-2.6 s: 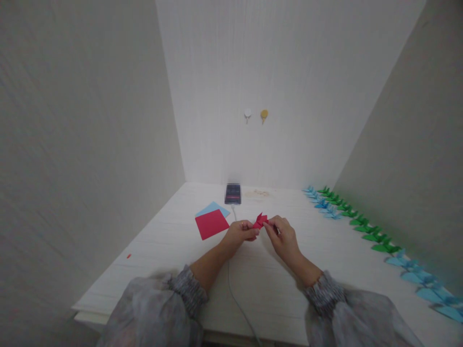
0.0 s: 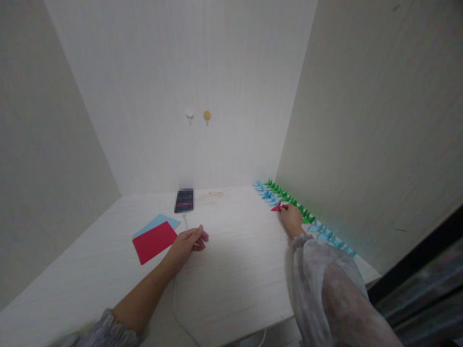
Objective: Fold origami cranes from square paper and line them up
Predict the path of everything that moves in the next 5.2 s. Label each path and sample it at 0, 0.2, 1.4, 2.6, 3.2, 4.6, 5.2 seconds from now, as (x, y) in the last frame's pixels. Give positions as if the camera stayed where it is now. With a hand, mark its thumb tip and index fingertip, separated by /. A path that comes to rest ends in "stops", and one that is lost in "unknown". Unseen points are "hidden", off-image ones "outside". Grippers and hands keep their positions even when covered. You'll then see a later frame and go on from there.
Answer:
red square paper sheet: (154, 241) (154, 241) (149, 242) (195, 232) (200, 230) (204, 240) (209, 239)
left hand: (203, 227)/(207, 238) (203, 227)/(206, 239) (169, 239)/(163, 236) (159, 224)/(164, 230) (177, 235)/(184, 230) (184, 240)/(185, 238) (187, 239)/(186, 239)
right hand: (281, 207)/(281, 209) (283, 205)/(285, 206) (191, 235)/(188, 237) (182, 234)/(180, 231) (189, 237)/(187, 234) (196, 235)/(191, 222) (193, 234)/(190, 236)

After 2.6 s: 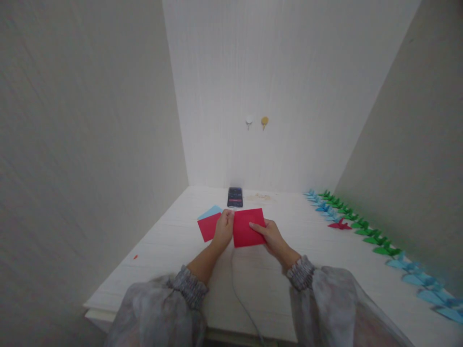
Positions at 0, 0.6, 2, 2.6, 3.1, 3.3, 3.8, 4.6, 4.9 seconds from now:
red square paper sheet: (249, 227) (253, 225) (254, 235) (260, 235) (260, 235) (260, 235) (261, 236) (263, 243) (263, 243)
left hand: (234, 211)/(236, 218) (248, 224)/(250, 222) (252, 230)/(250, 229) (256, 230)/(253, 229) (256, 229)/(252, 227) (256, 228)/(253, 228) (254, 225)/(254, 228) (255, 228)/(256, 233) (255, 228)/(255, 233)
right hand: (252, 224)/(248, 221) (257, 228)/(253, 225) (264, 228)/(257, 216) (261, 226)/(257, 228) (261, 226)/(258, 228) (261, 226)/(258, 228) (260, 226)/(258, 229) (264, 222)/(259, 227) (264, 222)/(260, 230)

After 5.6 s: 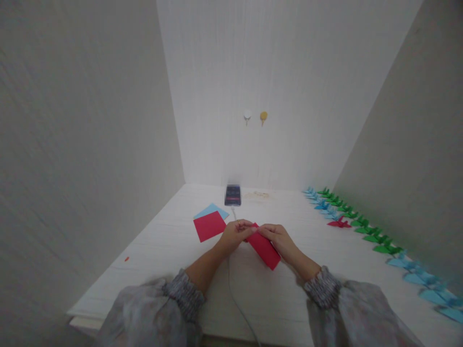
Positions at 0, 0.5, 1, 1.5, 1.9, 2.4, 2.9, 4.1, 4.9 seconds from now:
red square paper sheet: (263, 247) (256, 242) (250, 231) (251, 228) (254, 240) (253, 224) (253, 227) (258, 234) (260, 229)
left hand: (257, 229)/(256, 228) (249, 223)/(247, 225) (240, 217)/(239, 219) (241, 216)/(239, 219) (252, 229)/(253, 230) (248, 218)/(247, 219) (250, 222)/(250, 223) (248, 220)/(251, 220) (256, 229)/(253, 223)
right hand: (259, 229)/(258, 238) (257, 231)/(260, 241) (263, 222)/(264, 233) (261, 223)/(260, 228) (259, 229)/(260, 233) (257, 226)/(255, 233) (260, 225)/(260, 237) (263, 230)/(257, 226) (262, 223)/(258, 225)

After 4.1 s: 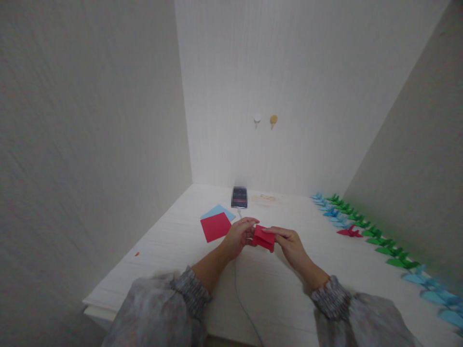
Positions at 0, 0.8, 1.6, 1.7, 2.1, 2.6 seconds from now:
left hand: (255, 223)/(258, 223) (263, 233)/(259, 226) stops

